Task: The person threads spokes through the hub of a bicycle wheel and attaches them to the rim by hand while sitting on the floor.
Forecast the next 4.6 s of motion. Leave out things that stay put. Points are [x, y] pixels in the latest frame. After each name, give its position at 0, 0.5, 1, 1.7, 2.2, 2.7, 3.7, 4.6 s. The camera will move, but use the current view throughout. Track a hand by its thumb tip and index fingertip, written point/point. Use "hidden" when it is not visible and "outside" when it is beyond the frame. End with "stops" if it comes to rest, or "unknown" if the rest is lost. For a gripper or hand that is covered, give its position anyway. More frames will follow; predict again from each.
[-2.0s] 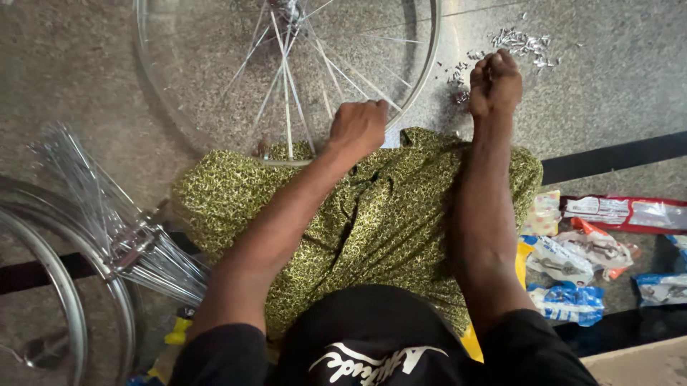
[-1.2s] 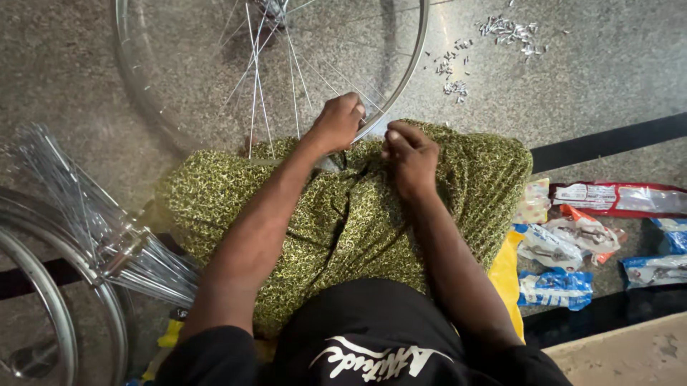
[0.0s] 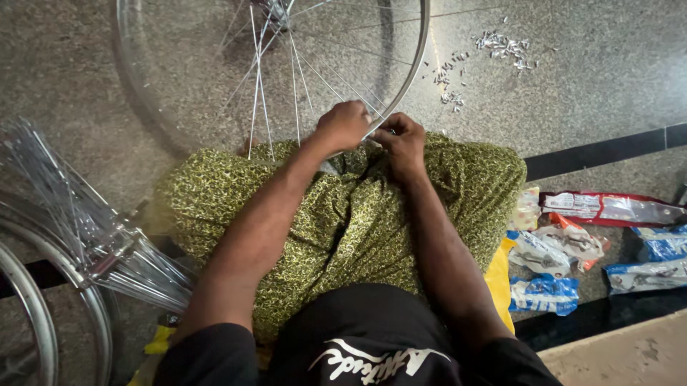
silver spoked bicycle wheel: [274, 24] [272, 23] [272, 21] [269, 16] [268, 15] [267, 8] outside outside
left hand: [368, 122]/[362, 126] [378, 120]/[375, 123] [363, 118]/[352, 133] [359, 125]/[358, 131] [337, 138]/[324, 155] [296, 82]/[290, 88] outside outside
right hand: [374, 132]/[380, 130] [373, 133]/[377, 129] [375, 137]/[377, 135] [406, 123]/[400, 113] [421, 102]/[418, 91] [404, 92]/[400, 95] [392, 94]/[395, 102] [379, 94]/[383, 103]

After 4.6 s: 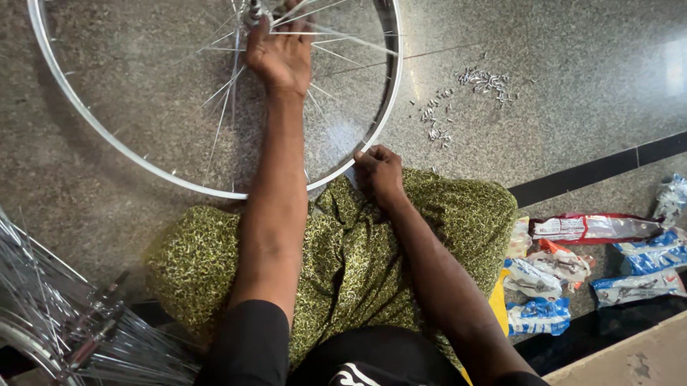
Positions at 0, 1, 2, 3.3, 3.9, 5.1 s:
silver spoked bicycle wheel: [245, 24] [219, 57] [223, 60] [225, 66] [239, 77] [228, 102]
left hand: [263, 20]/[276, 8] [292, 109]/[305, 106] [261, 102]/[258, 98] [293, 166]/[277, 165] [325, 181]/[316, 171] [335, 165]/[325, 158]
right hand: [358, 153]/[363, 162] [356, 156]/[355, 161] [360, 156]/[362, 158] [369, 165]/[366, 144] [386, 148]/[381, 137] [348, 191]/[349, 187]

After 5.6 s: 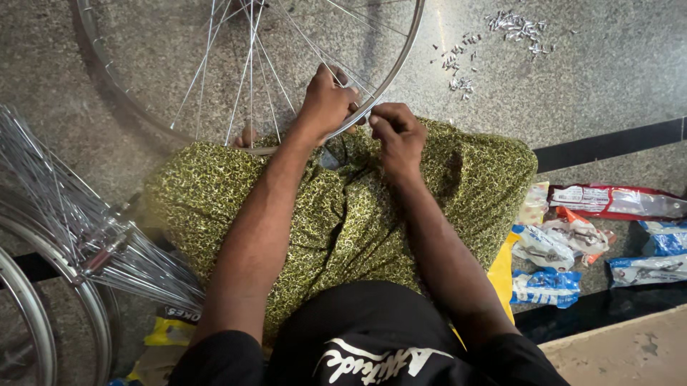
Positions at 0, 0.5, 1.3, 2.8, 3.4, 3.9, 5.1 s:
silver spoked bicycle wheel: [251, 13] [249, 14] [254, 10] outside [270, 4] outside [271, 4]
left hand: [355, 91]/[344, 78] [355, 91]/[343, 80] [354, 93]/[344, 85] [364, 100]/[361, 106] [366, 108]/[364, 112] [365, 106]/[354, 118] [374, 97]/[368, 98]
right hand: [374, 117]/[372, 117] [360, 118]/[366, 118] [359, 114]/[369, 112] [431, 97]/[430, 92] [415, 124]/[410, 119] [420, 123]/[420, 122] [390, 126]/[389, 121]

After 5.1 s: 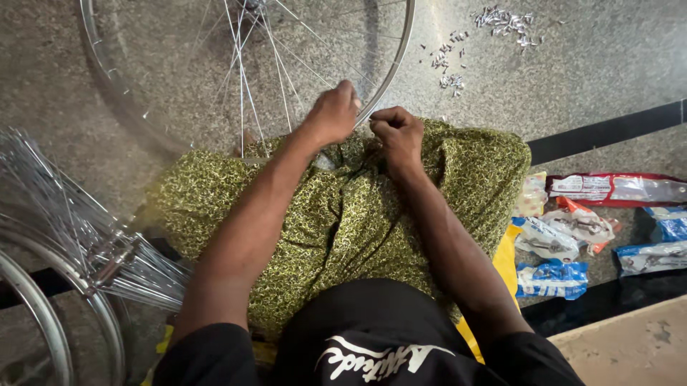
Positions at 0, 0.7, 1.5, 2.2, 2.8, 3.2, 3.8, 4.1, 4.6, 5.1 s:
silver spoked bicycle wheel: [251, 17] [251, 19] [246, 15] [243, 17] [235, 15] [242, 16] [237, 7] [232, 5] [239, 14] [240, 10]
left hand: [357, 98]/[352, 100] [361, 99]/[361, 105] [349, 104]/[343, 114] [347, 106]/[337, 121] [342, 110]/[338, 115] [344, 102]/[338, 115] [342, 105]/[337, 114] [341, 104]/[336, 116] [342, 110]/[331, 123] [312, 131]/[307, 144]
right hand: [375, 125]/[373, 121] [374, 119]/[373, 118] [356, 124]/[362, 118] [353, 124]/[359, 120] [346, 118]/[349, 115] [349, 122]/[352, 119] [344, 127]/[348, 124] [407, 94]/[400, 82] [397, 89]/[396, 82] [392, 78]/[393, 75]

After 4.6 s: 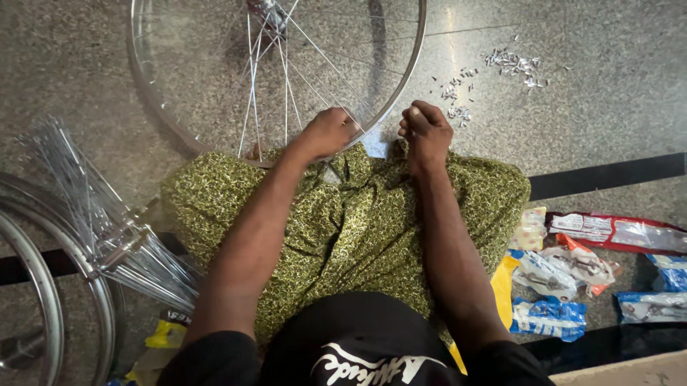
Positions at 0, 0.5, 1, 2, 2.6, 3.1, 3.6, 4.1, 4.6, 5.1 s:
silver spoked bicycle wheel: [275, 28] [276, 25] [279, 16] [281, 3] [279, 0] outside [273, 12] [280, 12] [277, 21] [273, 27]
left hand: [360, 125]/[348, 136] [329, 141]/[323, 154] [310, 50]/[292, 43] [307, 50]/[305, 46] [309, 46]/[309, 48] [307, 41]/[310, 44] [320, 61]/[318, 68] [350, 138]/[342, 133] [359, 113]/[353, 111] [365, 104]/[359, 103]
right hand: [414, 110]/[414, 103] [410, 99]/[412, 96] [397, 107]/[401, 107] [389, 81]/[384, 87] outside outside [382, 146]/[377, 141] [409, 135]/[407, 128] [386, 134]/[386, 133] [371, 127]/[374, 126]

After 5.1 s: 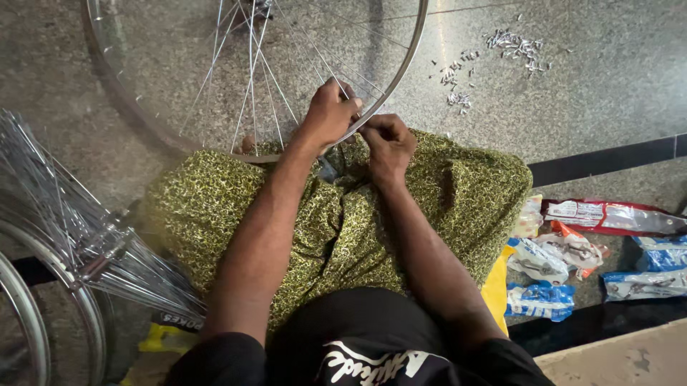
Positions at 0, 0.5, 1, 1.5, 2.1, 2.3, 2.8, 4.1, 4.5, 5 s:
silver spoked bicycle wheel: [258, 17] [259, 20] [260, 7] [257, 10] [262, 3] [264, 3] [262, 13] stops
left hand: [360, 101]/[353, 100] [360, 102]/[351, 102] [346, 117]/[346, 107] [370, 103]/[353, 117] [369, 105]/[362, 110] [375, 101]/[363, 111] [368, 108]/[358, 116] [376, 99]/[371, 105] stops
right hand: [367, 127]/[370, 126] [364, 128]/[373, 127] [357, 128]/[364, 124] [369, 128]/[376, 122] [370, 122]/[373, 120] [371, 123]/[374, 122] [381, 125]/[379, 125] [406, 123]/[406, 112] [392, 123]/[391, 120] [380, 125]/[381, 122]

